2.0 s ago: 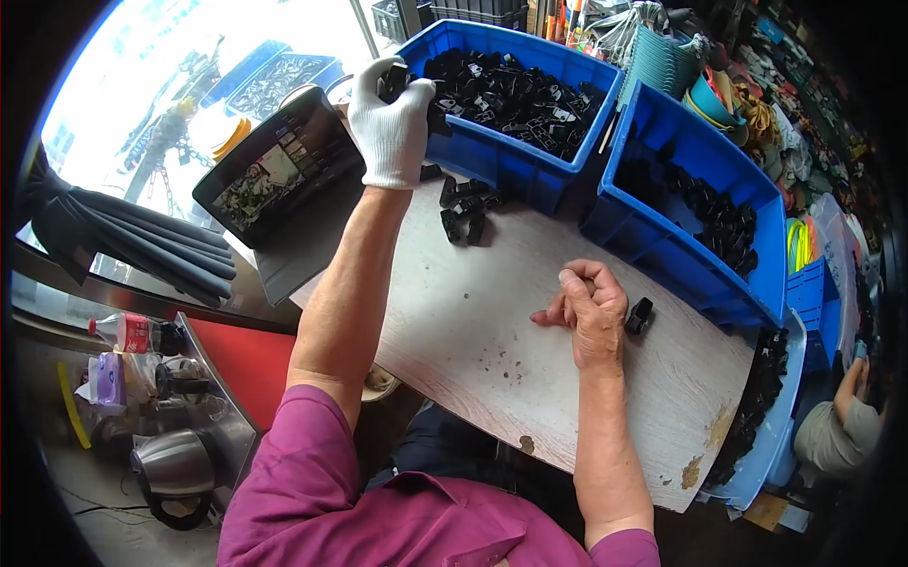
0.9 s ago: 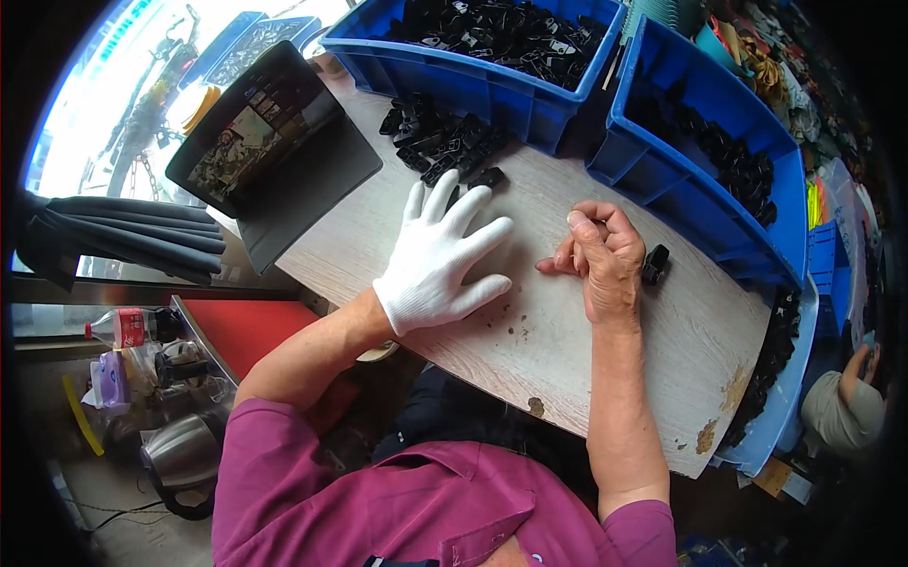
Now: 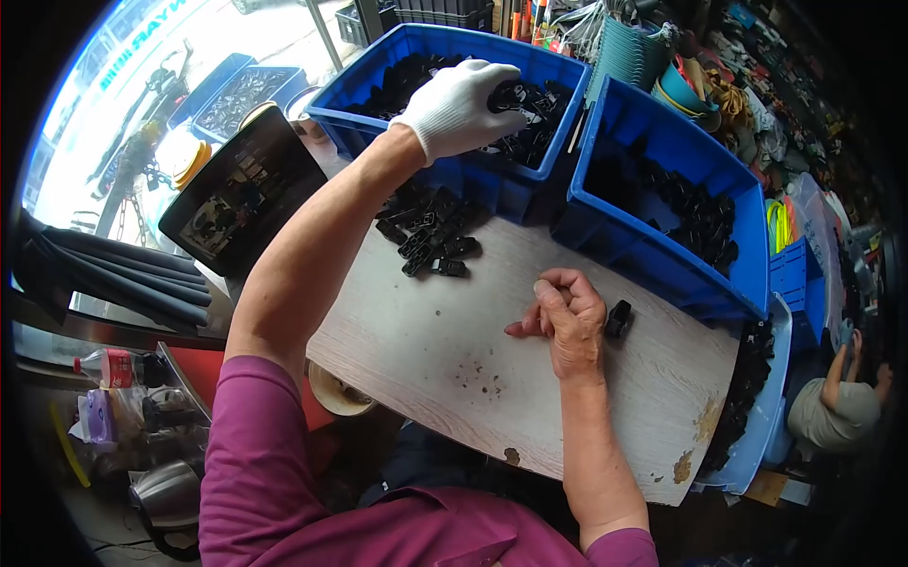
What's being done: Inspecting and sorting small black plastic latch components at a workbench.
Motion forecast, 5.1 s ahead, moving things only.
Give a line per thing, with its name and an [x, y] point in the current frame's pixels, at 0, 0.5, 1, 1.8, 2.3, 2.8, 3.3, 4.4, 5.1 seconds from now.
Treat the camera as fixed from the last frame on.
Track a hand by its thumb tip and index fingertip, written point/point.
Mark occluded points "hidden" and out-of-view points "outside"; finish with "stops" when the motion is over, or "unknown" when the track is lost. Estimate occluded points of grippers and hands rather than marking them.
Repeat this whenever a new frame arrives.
handful of black plastic latches: hidden hidden [530, 114] [532, 95] [474, 65] [402, 204] hidden hidden hidden
left hand: [520, 122]/[516, 75] [530, 139]/[543, 97] [518, 133]/[526, 109] [525, 110]/[527, 92] [479, 82]/[473, 57] [408, 201]/[410, 171] [445, 224]/[436, 188] [460, 91]/[440, 51] [450, 99]/[448, 67]

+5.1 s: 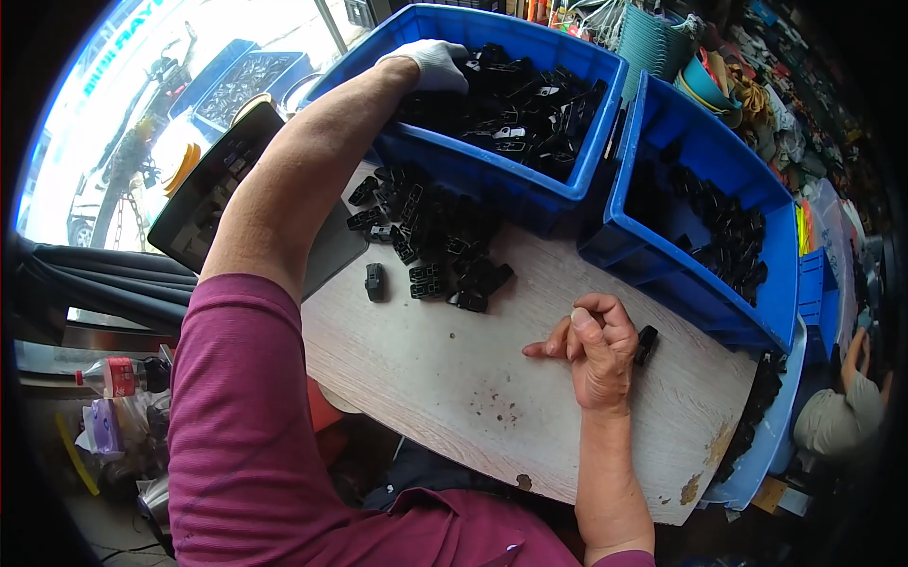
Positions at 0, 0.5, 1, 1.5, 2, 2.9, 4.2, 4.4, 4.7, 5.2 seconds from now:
handful of black plastic latches: hidden [466, 70] [466, 70] [466, 68] [444, 39] [414, 195] hidden hidden hidden hidden
left hand: [465, 88]/[463, 51] [456, 83]/[466, 59] [455, 76]/[457, 68] [457, 78]/[461, 73] [456, 46]/[458, 36] [431, 200]/[425, 162] [527, 95]/[504, 41] [521, 104]/[509, 54] [507, 97]/[504, 55] [504, 102]/[510, 64]

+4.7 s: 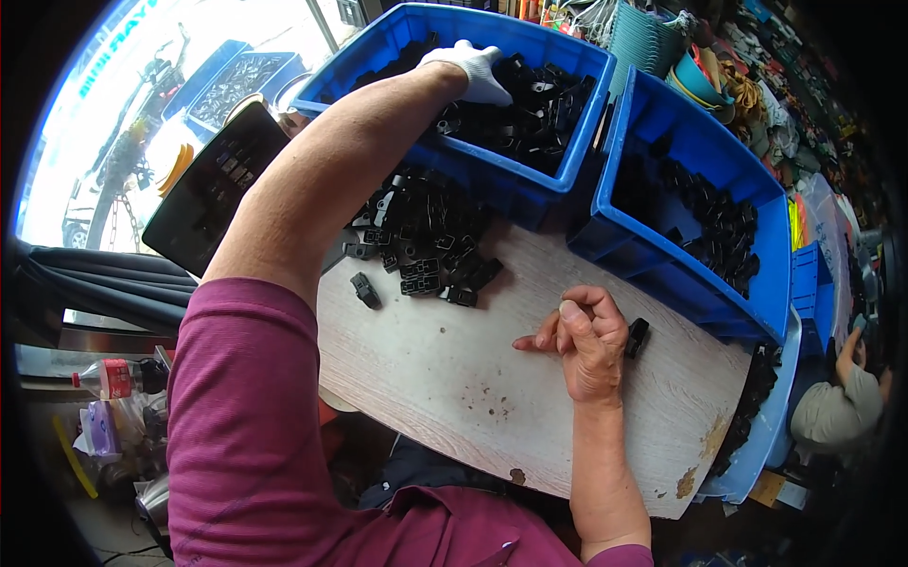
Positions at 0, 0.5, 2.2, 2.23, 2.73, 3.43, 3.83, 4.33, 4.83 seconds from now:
handful of black plastic latches: hidden hidden [500, 81] [503, 80] [490, 51] [400, 102] [411, 195] hidden hidden
left hand: [498, 95]/[495, 53] [496, 100]/[501, 62] [502, 96]/[506, 76] [502, 95]/[506, 75] [497, 70]/[500, 50] [424, 115]/[422, 71] [430, 200]/[432, 169] [441, 194]/[436, 183] [460, 125]/[448, 68]

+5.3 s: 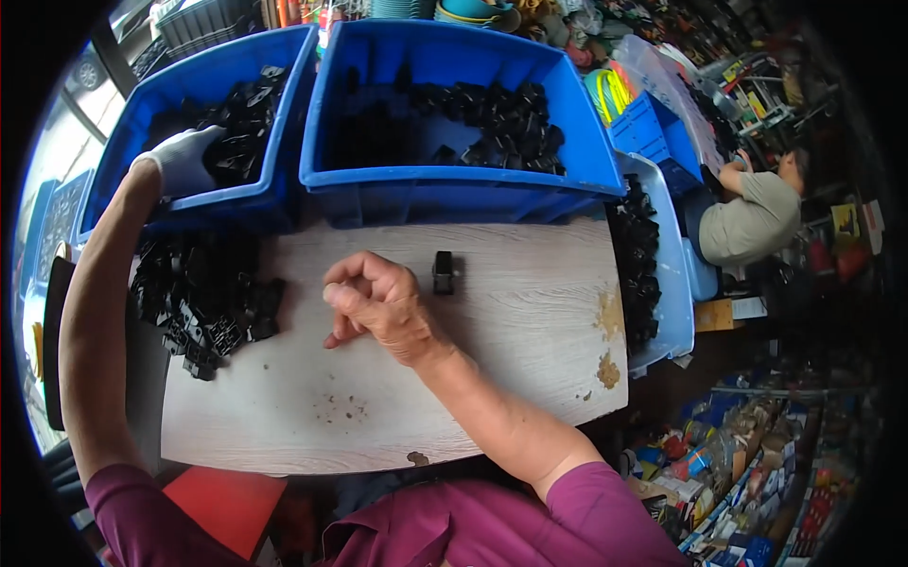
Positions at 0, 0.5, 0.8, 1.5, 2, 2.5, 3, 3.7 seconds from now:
handful of black plastic latches: [221, 156] [221, 156] [220, 151] [207, 111] [160, 124] [171, 252] hidden hidden
left hand: [210, 191]/[223, 133] [205, 173]/[222, 139] [201, 164]/[217, 135] [209, 128]/[217, 100] [174, 138]/[166, 103] [185, 253]/[156, 224] [184, 251]/[171, 231] [280, 174]/[273, 108]

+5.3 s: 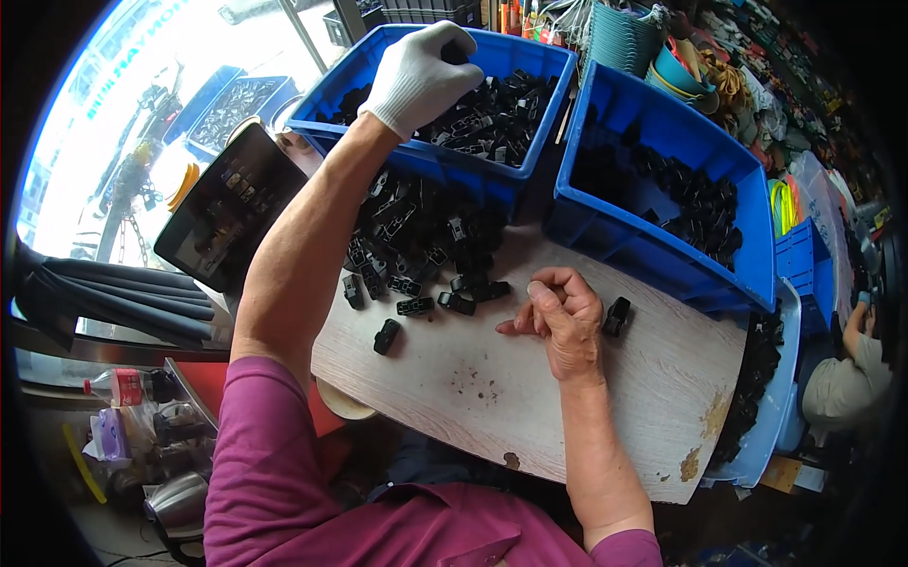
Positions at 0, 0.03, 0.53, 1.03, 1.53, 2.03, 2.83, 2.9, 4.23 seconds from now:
handful of black plastic latches: [454, 54] [451, 59] [437, 230] hidden hidden hidden hidden hidden hidden
handful of black plastic latches: hidden hidden hidden hidden hidden hidden [515, 127] [517, 126] [457, 87]
left hand: [473, 76]/[469, 59] [471, 76]/[466, 57] [452, 225]/[455, 196] [450, 214]/[457, 195] [524, 136]/[517, 86] [502, 156]/[502, 114] [496, 140]/[507, 116] [497, 139]/[508, 115] [466, 99]/[478, 67]

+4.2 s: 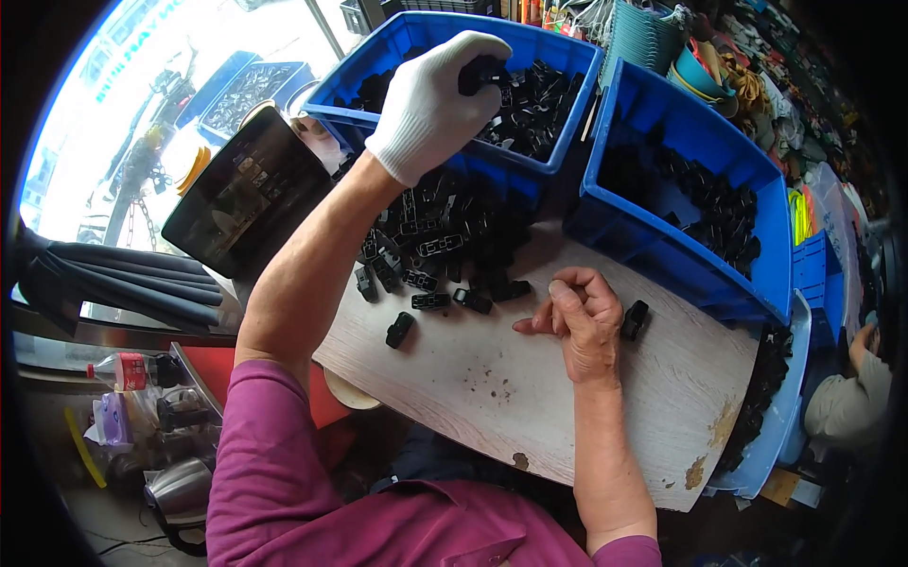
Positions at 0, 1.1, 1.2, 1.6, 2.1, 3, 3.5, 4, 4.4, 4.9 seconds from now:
handful of black plastic latches: hidden hidden hidden hidden hidden hidden [561, 121] [561, 115] [562, 96] [526, 35]
left hand: [490, 89]/[503, 56] [422, 161]/[424, 136] [444, 131]/[448, 106] [550, 101]/[549, 55] [558, 108]/[565, 84] [550, 151]/[566, 104] [547, 140]/[562, 109] [540, 124]/[560, 102] [549, 112]/[561, 92] [539, 61]/[534, 30]

